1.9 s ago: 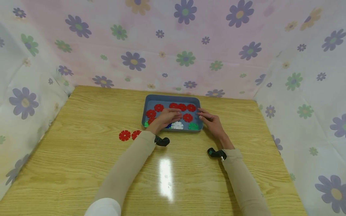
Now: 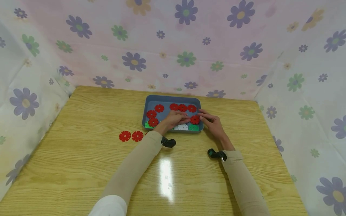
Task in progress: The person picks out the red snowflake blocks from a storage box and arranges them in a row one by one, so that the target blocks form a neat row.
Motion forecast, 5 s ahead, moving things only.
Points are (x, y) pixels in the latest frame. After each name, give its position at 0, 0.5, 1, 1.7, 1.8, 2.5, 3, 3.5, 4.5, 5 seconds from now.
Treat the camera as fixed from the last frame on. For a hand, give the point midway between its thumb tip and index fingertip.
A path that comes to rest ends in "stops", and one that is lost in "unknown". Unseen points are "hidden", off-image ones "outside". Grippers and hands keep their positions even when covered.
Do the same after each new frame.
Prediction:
red snowflake block: (195, 120) (194, 121) (194, 121) (190, 115) (190, 115) (185, 114) (178, 132) (166, 141) (161, 140) (163, 139)
left hand: (191, 115) (194, 116) (197, 119) (194, 116) (193, 116) (190, 118) (182, 137) (170, 148) (166, 146) (165, 144)

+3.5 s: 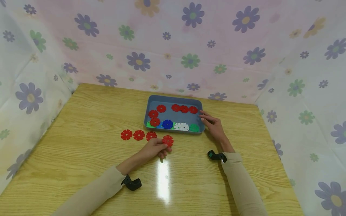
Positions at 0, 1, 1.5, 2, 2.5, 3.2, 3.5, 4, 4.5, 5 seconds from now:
left hand: (172, 148) (168, 146) (167, 144) (166, 143) (165, 142) (165, 142) (164, 143) (163, 143) (161, 122) (164, 103)

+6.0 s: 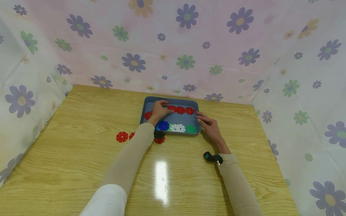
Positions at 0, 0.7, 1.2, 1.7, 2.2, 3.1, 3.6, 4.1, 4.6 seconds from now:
red snowflake block: (172, 109) (171, 109) (167, 105) (170, 98) (176, 111) (170, 148) (170, 144) (171, 140) (170, 139)
left hand: (174, 107) (175, 109) (171, 104) (176, 98) (177, 114) (174, 155) (177, 151) (178, 147) (177, 146)

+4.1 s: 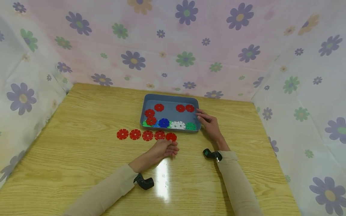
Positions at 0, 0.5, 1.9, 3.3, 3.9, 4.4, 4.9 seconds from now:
left hand: (179, 144) (177, 143) (178, 143) (146, 116) stops
right hand: (201, 116) (201, 116) (201, 116) (201, 116) (201, 116) (201, 116) (198, 104)

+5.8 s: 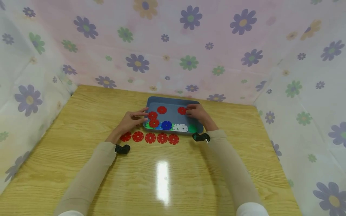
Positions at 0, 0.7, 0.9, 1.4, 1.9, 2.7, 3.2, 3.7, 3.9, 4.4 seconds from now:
red snowflake block: (182, 111) (176, 112) (176, 111) (176, 112) (176, 115) (180, 113) (182, 111) (180, 106) (179, 109) (180, 141)
right hand: (189, 109) (185, 110) (183, 109) (179, 110) (178, 115) (181, 113) (185, 109) (183, 104) (183, 108) (184, 140)

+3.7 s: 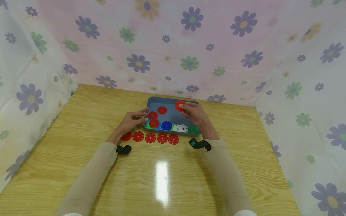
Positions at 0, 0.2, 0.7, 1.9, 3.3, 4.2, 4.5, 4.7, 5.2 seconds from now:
red snowflake block: (181, 106) (180, 110) (180, 141) (186, 142) stops
right hand: (184, 105) (183, 109) (184, 140) (192, 142) (191, 142) (193, 142) (194, 144) (194, 145) (194, 140)

